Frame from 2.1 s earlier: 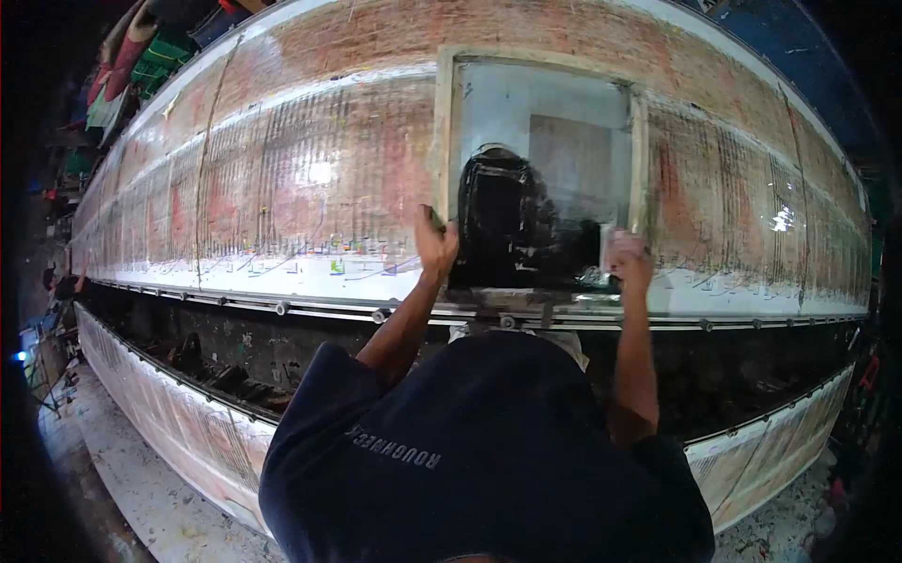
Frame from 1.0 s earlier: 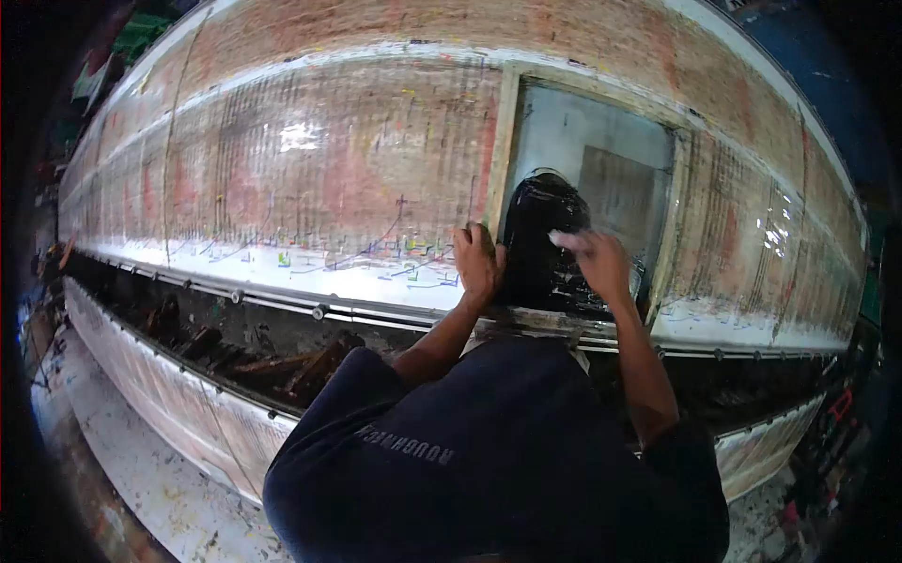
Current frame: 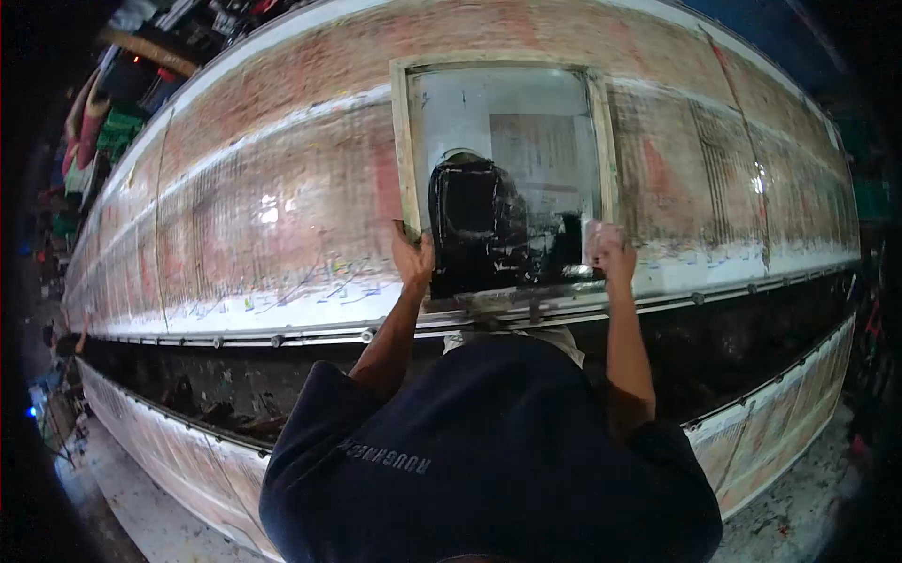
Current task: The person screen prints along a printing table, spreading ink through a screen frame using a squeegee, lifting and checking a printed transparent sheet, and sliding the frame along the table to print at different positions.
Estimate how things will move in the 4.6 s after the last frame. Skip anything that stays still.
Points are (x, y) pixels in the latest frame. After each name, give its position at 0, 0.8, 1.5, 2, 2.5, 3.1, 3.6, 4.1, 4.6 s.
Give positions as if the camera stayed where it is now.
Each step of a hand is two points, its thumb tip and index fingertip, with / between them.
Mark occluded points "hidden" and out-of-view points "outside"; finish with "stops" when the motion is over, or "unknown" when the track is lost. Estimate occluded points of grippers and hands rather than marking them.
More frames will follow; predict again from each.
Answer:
wooden screen printing frame: (509, 179) (595, 188) (593, 181) (609, 183) (688, 187) (684, 187) (688, 190) (718, 181) (745, 197)
small pinkish squeegee: (600, 243) (660, 258) (567, 228) (658, 234) (735, 237) (671, 193) (673, 188) (750, 234) (773, 243)
left hand: (427, 231)/(404, 214) (528, 233)/(507, 218) (528, 223)/(509, 213) (540, 214)/(520, 202) (635, 211)/(611, 196) (636, 218)/(621, 208) (640, 216)/(625, 204) (683, 202)/(671, 191) (709, 218)/(700, 201)
right hand: (605, 236)/(604, 230) (667, 258)/(670, 245) (578, 231)/(570, 229) (663, 238)/(667, 221) (739, 238)/(735, 236) (681, 197)/(674, 190) (677, 204)/(678, 209) (756, 234)/(753, 230) (777, 241)/(774, 236)

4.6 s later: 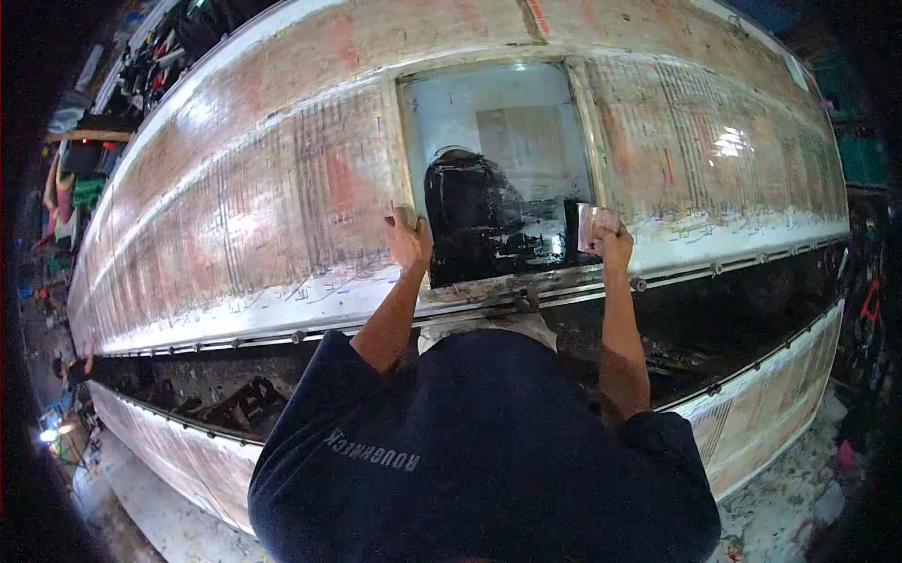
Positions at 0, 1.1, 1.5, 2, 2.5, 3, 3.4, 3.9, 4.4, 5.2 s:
wooden screen printing frame: (500, 172) (498, 169) (593, 146) (616, 159) (614, 150) (624, 156) (679, 145) (699, 159) (701, 155) (728, 157)
small pinkish squeegee: (595, 228) (462, 233) (670, 193) (679, 225) (582, 195) (596, 210) (726, 194) (742, 213) (680, 174) (767, 204)
left hand: (421, 221)/(397, 205) (423, 218)/(403, 208) (519, 180)/(495, 168) (550, 201)/(532, 188) (554, 199)/(531, 189) (559, 194)/(538, 183) (630, 173)/(609, 159) (655, 194)/(642, 180) (659, 194)/(641, 180) (682, 182)/(660, 167)
right hand: (600, 226)/(601, 217) (471, 239)/(457, 227) (678, 190)/(674, 190) (684, 220)/(680, 216) (585, 199)/(581, 188) (604, 216)/(595, 206) (730, 195)/(728, 194) (745, 208)/(741, 207) (685, 179)/(680, 172) (769, 201)/(766, 197)

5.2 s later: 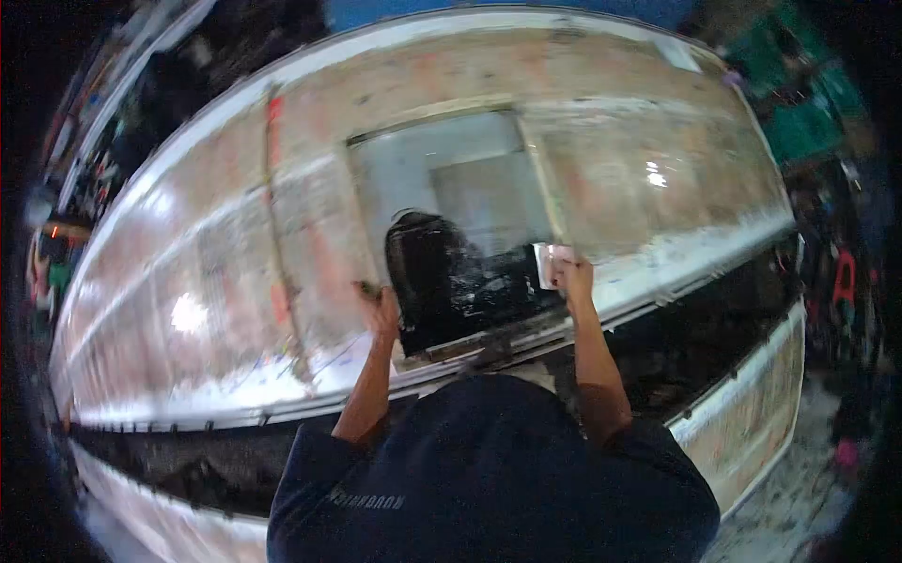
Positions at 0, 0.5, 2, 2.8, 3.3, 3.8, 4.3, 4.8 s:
wooden screen printing frame: (458, 228) (545, 212) (588, 190) (627, 195) (625, 189) (624, 191) (631, 192) (658, 179)
small pinkish squeegee: (554, 265) (618, 256) (654, 235) (647, 241) (622, 215) (600, 200) (610, 204) (702, 219)
left hand: (386, 286)/(363, 277) (482, 270)/(462, 261) (533, 232)/(508, 223) (585, 242)/(568, 236) (589, 242)/(570, 234) (583, 240)/(563, 236) (593, 240)/(574, 232) (628, 213)/(613, 207)
right hand: (556, 259)/(552, 255) (625, 252)/(625, 248) (659, 231)/(655, 231) (655, 245)/(648, 237) (632, 222)/(625, 211) (607, 203)/(605, 196) (617, 209)/(612, 199) (708, 219)/(705, 217)

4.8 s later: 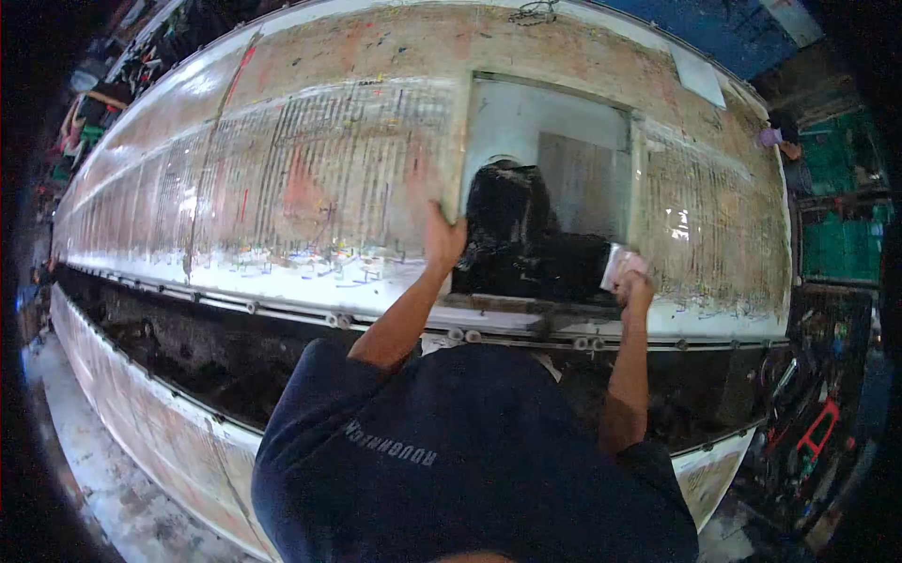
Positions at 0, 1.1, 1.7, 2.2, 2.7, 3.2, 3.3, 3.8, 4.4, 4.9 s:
wooden screen printing frame: (545, 190) (598, 208) (608, 213) (690, 226) (687, 235) (689, 233) (688, 235) (706, 237) (744, 255) (742, 250)
small pinkish squeegee: (620, 270) (559, 233) (583, 272) (729, 276) (692, 290) (665, 284) (666, 268) (732, 288) (762, 302) (726, 249)
left hand: (460, 216)/(442, 204) (527, 245)/(506, 225) (531, 241)/(516, 224) (636, 249)/(617, 229) (637, 262)/(624, 246) (635, 261)/(620, 246) (635, 262)/(623, 247) (649, 255)/(638, 244) (710, 275)/(704, 262) (706, 275)/(698, 262)
right hand: (628, 273)/(626, 270) (561, 237)/(559, 228) (594, 279)/(587, 264) (731, 277)/(728, 274) (697, 299)/(697, 290) (671, 286)/(667, 277) (671, 272)/(666, 269) (733, 289)/(733, 280) (766, 302)/(763, 298) (728, 255)/(727, 250)

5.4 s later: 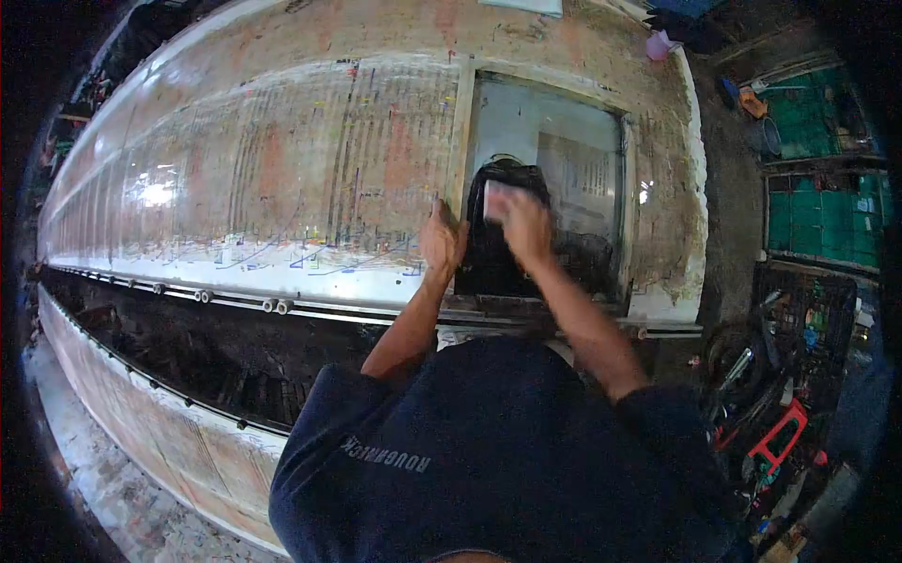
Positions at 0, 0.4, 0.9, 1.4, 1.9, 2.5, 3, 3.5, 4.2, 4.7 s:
wooden screen printing frame: (545, 189) (599, 185) (652, 214) (649, 209) (650, 211) (662, 230) (552, 420) (533, 510) (539, 490) (547, 491)
small pinkish squeegee: (499, 200) (657, 261) (688, 279) (621, 199) (628, 213) (698, 269) (595, 347) (480, 487) (484, 461) (579, 456)
left hand: (465, 227)/(445, 209) (513, 217)/(487, 196) (586, 239)/(575, 219) (588, 241)/(571, 224) (594, 240)/(574, 221) (607, 267)/(588, 261) (556, 469)/(543, 482) (584, 490)/(589, 493) (594, 466)/(603, 470) (593, 465)/(602, 467)
right hand: (507, 209)/(498, 195) (663, 261)/(664, 254) (694, 282)/(693, 274) (626, 216)/(622, 206) (633, 220)/(629, 210) (704, 272)/(699, 260) (602, 341)/(591, 335) (476, 496)/(472, 488) (481, 468)/(474, 469) (582, 450)/(575, 456)

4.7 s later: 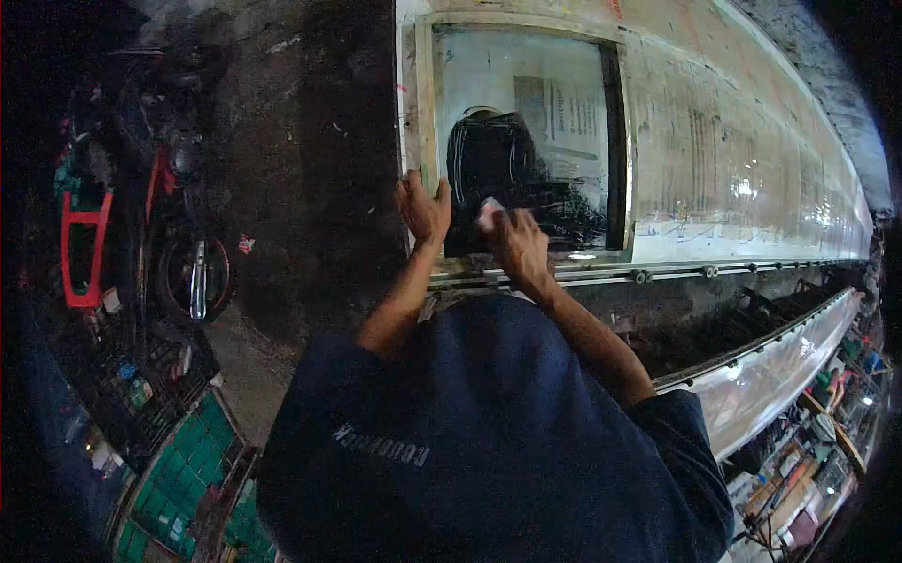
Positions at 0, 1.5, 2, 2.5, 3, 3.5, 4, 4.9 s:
wooden screen printing frame: (526, 141) (603, 132) (647, 157) (645, 148) (649, 151) (704, 155) (719, 171) (724, 169)
small pinkish squeegee: (492, 215) (667, 204) (695, 223) (611, 154) (617, 181) (736, 206) (741, 232) (703, 191)
left hand: (443, 181)/(418, 173) (526, 163)/(512, 152) (573, 180)/(556, 164) (579, 181)/(559, 167) (584, 181)/(563, 164) (664, 172)/(648, 158) (673, 191)/(665, 180) (684, 192)/(669, 175)
right hand: (494, 232)/(500, 217) (677, 202)/(671, 203) (699, 222)/(697, 215) (611, 150)/(613, 141) (622, 188)/(617, 174) (743, 202)/(737, 205) (747, 228)/(746, 222) (703, 198)/(704, 188)

